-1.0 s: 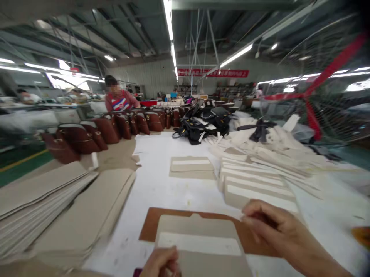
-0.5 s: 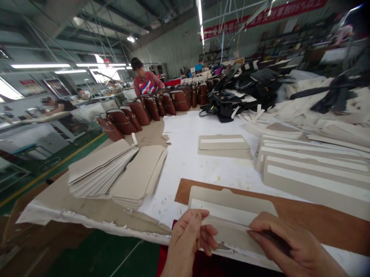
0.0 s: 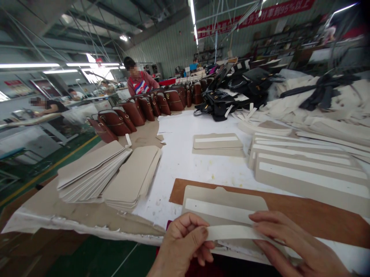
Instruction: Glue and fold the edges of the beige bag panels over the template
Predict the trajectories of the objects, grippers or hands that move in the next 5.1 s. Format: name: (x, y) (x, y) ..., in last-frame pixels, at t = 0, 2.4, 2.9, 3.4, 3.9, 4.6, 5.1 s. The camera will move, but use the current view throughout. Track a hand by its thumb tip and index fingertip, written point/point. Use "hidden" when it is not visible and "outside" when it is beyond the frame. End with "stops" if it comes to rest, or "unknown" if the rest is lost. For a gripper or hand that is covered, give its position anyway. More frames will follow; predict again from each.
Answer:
narrow white strip: (243, 232) (225, 197) (224, 196) (223, 196) stops
left hand: (207, 227)/(205, 232) (186, 193)/(181, 182) (186, 193)/(183, 183) (187, 191)/(185, 186) (187, 190)/(182, 185) (188, 189)/(185, 188) (189, 189)/(189, 192)

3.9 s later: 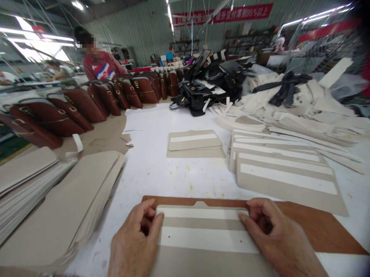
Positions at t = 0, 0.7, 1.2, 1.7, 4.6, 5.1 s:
beige bag panel: (202, 242) (202, 242) (202, 242) (210, 263) (293, 168) (293, 168)
narrow white strip: (201, 213) (202, 212) (201, 215) (208, 233) hidden hidden
left hand: (158, 213)/(152, 204) (159, 213)/(157, 210) (160, 213)/(161, 215) (185, 248)/(180, 224) (179, 224)/(175, 198) (185, 230)/(182, 199)
right hand: (244, 212)/(247, 211) (243, 212)/(247, 212) (242, 213)/(241, 220) unknown

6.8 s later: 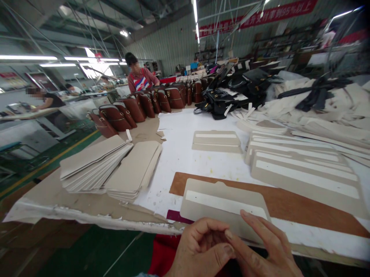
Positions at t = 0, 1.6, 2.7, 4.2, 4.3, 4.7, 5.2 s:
yellow glue bottle with green nozzle: hidden hidden outside (265, 187) (256, 185) (219, 179) (213, 176)
left hand: (232, 251)/(227, 232) (181, 226)/(178, 204) (222, 228)/(221, 205) (244, 239)/(227, 206) stops
right hand: (242, 246)/(227, 235) (286, 256)/(284, 224) unknown

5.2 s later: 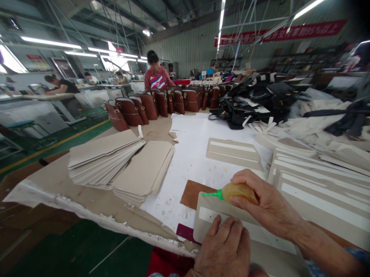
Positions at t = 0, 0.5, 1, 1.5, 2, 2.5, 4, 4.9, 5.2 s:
yellow glue bottle with green nozzle: (238, 194) (232, 191) (232, 190) (234, 189) (233, 188) (230, 186) (258, 192) (258, 191) (261, 192)
left hand: outside/(246, 230) (268, 274)/(247, 230) (269, 273)/(247, 231) (267, 272)/(246, 231) (266, 271)/(247, 231) (266, 272)/(247, 231) (265, 271)/(248, 233) stops
right hand: (231, 194)/(230, 187) (225, 190)/(228, 190) (226, 189)/(228, 190) (229, 190)/(231, 190) (227, 189)/(228, 187) (225, 188)/(225, 185) (249, 192)/(254, 190) (250, 192)/(252, 189) (255, 193)/(258, 191)

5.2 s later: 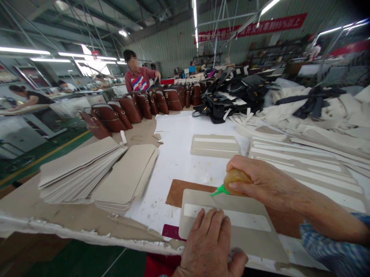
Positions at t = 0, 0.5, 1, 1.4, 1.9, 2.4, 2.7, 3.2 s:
yellow glue bottle with green nozzle: (236, 182) (243, 182) (255, 184) (268, 185) (256, 183) (277, 186) (289, 189) (312, 193)
right hand: (230, 184)/(234, 181) (237, 184)/(241, 183) (248, 185)/(250, 182) (259, 186)/(262, 185) (249, 185)/(253, 183) (268, 188)/(273, 186) (278, 187)/(283, 188) (297, 188)/(305, 192)

